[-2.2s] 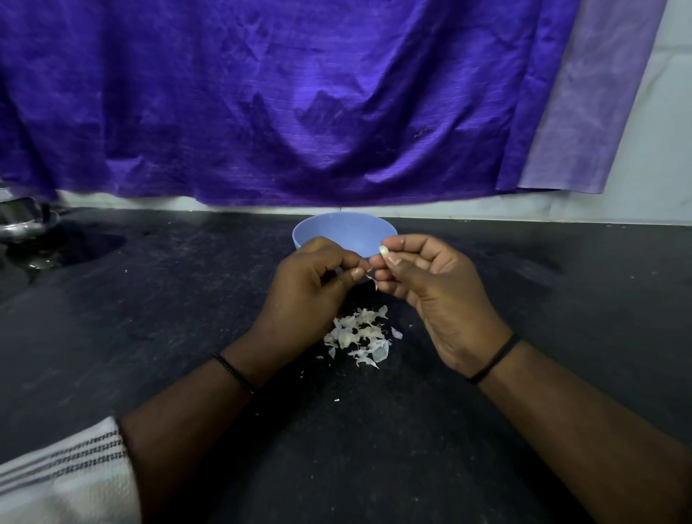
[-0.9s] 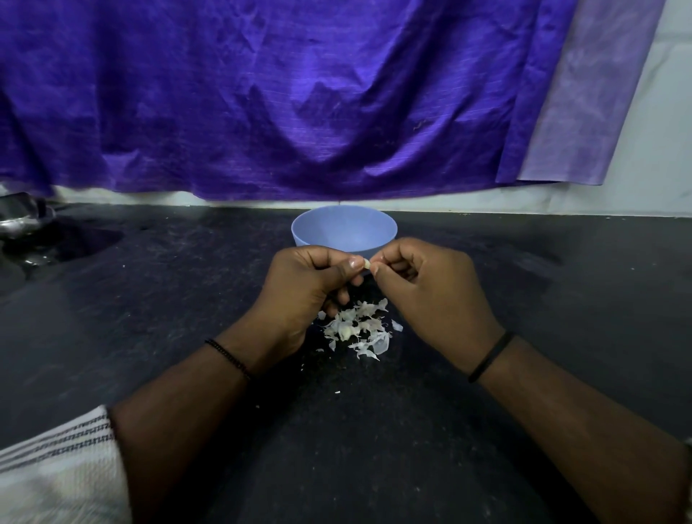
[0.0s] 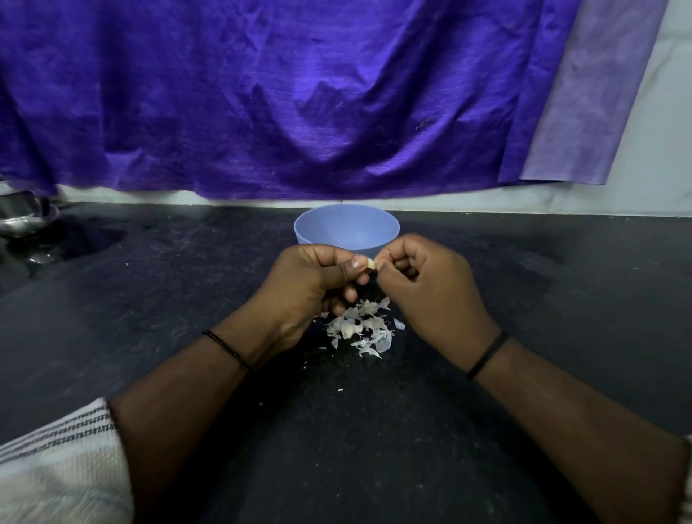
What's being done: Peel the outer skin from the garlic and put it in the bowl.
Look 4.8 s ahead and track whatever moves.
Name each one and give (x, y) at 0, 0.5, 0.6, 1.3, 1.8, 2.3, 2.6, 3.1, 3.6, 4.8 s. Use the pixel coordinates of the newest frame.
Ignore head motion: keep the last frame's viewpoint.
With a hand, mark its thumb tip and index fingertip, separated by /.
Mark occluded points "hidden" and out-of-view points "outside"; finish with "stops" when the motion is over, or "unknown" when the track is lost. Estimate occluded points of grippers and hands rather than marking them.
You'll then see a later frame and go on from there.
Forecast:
right hand: (381, 265)/(377, 269) (381, 266)/(375, 271) (380, 269)/(374, 270) (374, 278)/(378, 283) (379, 270)/(382, 275) (385, 269)/(383, 274) (379, 270)/(374, 271) (375, 274)/(372, 273) (375, 278)/(375, 281) (382, 278)/(384, 279)

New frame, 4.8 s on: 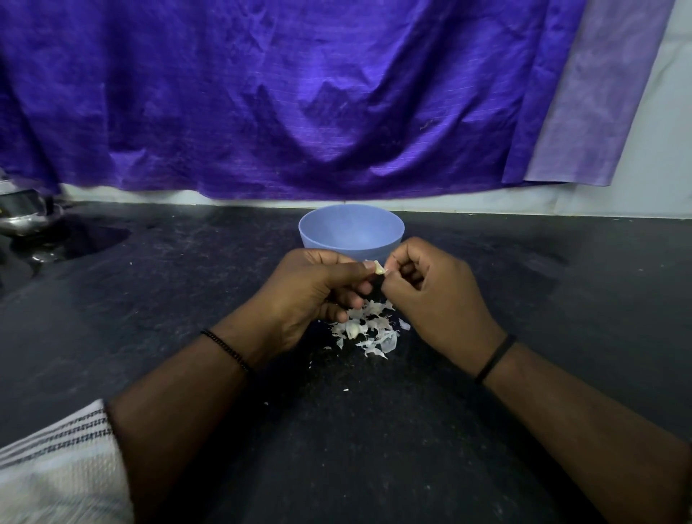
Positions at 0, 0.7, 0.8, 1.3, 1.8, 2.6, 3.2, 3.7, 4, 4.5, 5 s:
small garlic clove: (378, 268) (380, 264) (379, 269) (376, 276) (356, 255) (369, 265) (366, 264) (369, 268) (362, 259) (372, 267) (376, 249)
left hand: (375, 269)/(372, 278) (372, 271)/(375, 275) (369, 274)/(372, 279) (371, 275)/(376, 284) (354, 257)/(361, 265) (364, 271)/(373, 279) (363, 269)/(373, 277) (365, 276)/(376, 284) (360, 264)/(367, 272) (367, 270)/(372, 280) (339, 242)/(332, 277)
right hand: (387, 278)/(390, 279) (386, 273)/(380, 277) (382, 277)/(380, 280) (379, 283)/(383, 287) (391, 267)/(399, 286) (374, 271)/(377, 262) (381, 274)/(395, 262) (377, 273)/(379, 271) (377, 270)/(403, 289) (370, 279)/(373, 266) (373, 257)/(378, 247)

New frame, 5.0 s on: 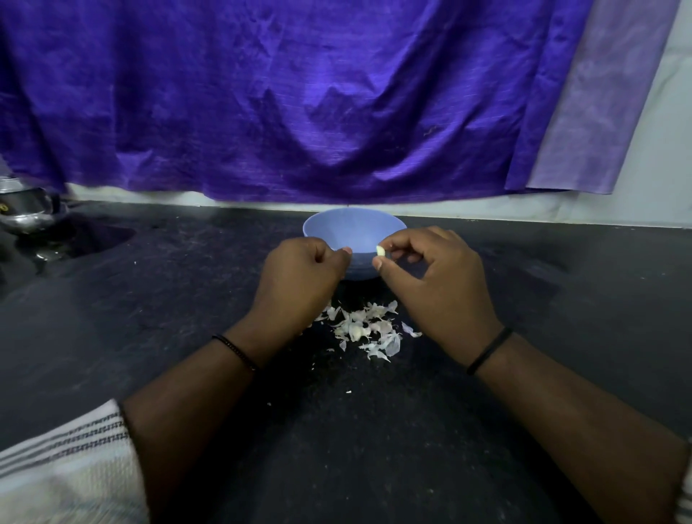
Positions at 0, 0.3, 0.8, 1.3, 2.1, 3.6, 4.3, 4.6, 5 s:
small garlic clove: (381, 252) (380, 215) hidden hidden hidden hidden hidden hidden hidden
garlic clove: hidden hidden (302, 322) (302, 322) (364, 300) (373, 276) (381, 272) stops
left hand: (343, 245)/(336, 279) (329, 244)/(327, 236) (323, 234)/(323, 246) (299, 226)/(300, 250) (360, 257)/(353, 281) (367, 268)/(369, 269) (366, 270)/(368, 275) (364, 271)/(366, 277) (361, 276)/(368, 278)
right hand: (377, 259)/(382, 249) (375, 220)/(381, 213) (373, 210)/(384, 218) (320, 291)/(330, 286) (361, 313)/(362, 301) (391, 275)/(395, 286) (384, 272)/(381, 274) stops

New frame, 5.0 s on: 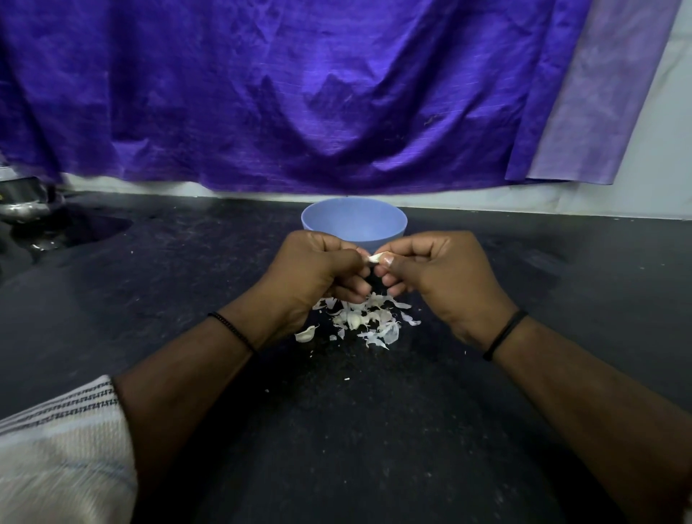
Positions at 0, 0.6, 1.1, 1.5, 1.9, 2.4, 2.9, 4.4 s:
garlic clove: (376, 258) (377, 250) (378, 251) (376, 251) (377, 249) (382, 251) (386, 247) (377, 253)
left hand: (360, 264)/(367, 266) (369, 254)/(371, 264) (361, 256)/(367, 264) (367, 257)/(369, 267) (364, 255)/(369, 264) (368, 255)/(372, 266) (372, 244)/(375, 259) (369, 251)/(373, 251)
right hand: (381, 260)/(376, 259) (385, 256)/(375, 253) (378, 263)/(373, 237) (383, 250)/(376, 251) (391, 247)/(375, 257) (392, 244)/(375, 265) (395, 238)/(381, 266) (380, 258)/(382, 255)

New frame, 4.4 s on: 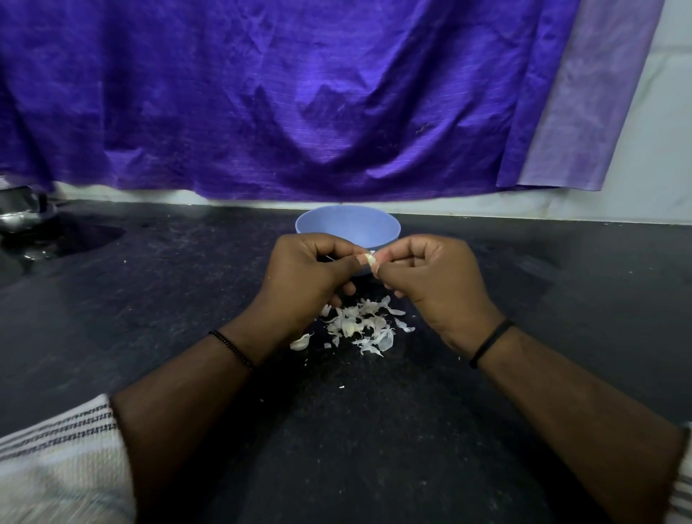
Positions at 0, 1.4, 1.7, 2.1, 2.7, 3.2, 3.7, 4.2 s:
left hand: (363, 259)/(366, 259) (359, 262)/(358, 272) (362, 261)/(365, 271) (356, 269)/(359, 275) (359, 260)/(360, 268) (357, 265)/(358, 272) stops
right hand: (373, 266)/(376, 262) (369, 264)/(369, 259) (373, 264)/(371, 257) (368, 268)/(369, 264) (369, 265)/(369, 256) (371, 263)/(363, 250) (384, 265)/(362, 246) (376, 259)/(368, 244)

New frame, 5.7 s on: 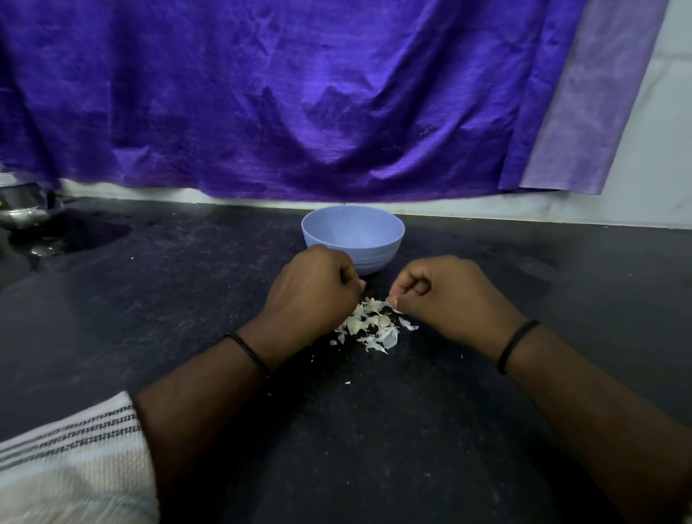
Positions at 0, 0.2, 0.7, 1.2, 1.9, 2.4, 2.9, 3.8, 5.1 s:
thin garlic clove with papery skin: hidden hidden hidden (368, 306) (384, 277) (383, 265) (378, 269) (385, 278) (371, 287)
left hand: (359, 277)/(354, 290) (348, 272)/(352, 290) (346, 285)/(348, 280) (345, 262)/(349, 270) (368, 251)/(370, 268) (385, 271)/(384, 272) (374, 274)/(367, 291) (366, 283)/(371, 281) (363, 289)/(364, 299)
right hand: (391, 300)/(394, 302) (398, 304)/(387, 308) (337, 332)/(360, 317) (364, 312)/(357, 303) (394, 266)/(385, 268) (394, 255)/(389, 256) (388, 264)/(385, 263) (385, 280)/(382, 275) (382, 275)/(376, 288)

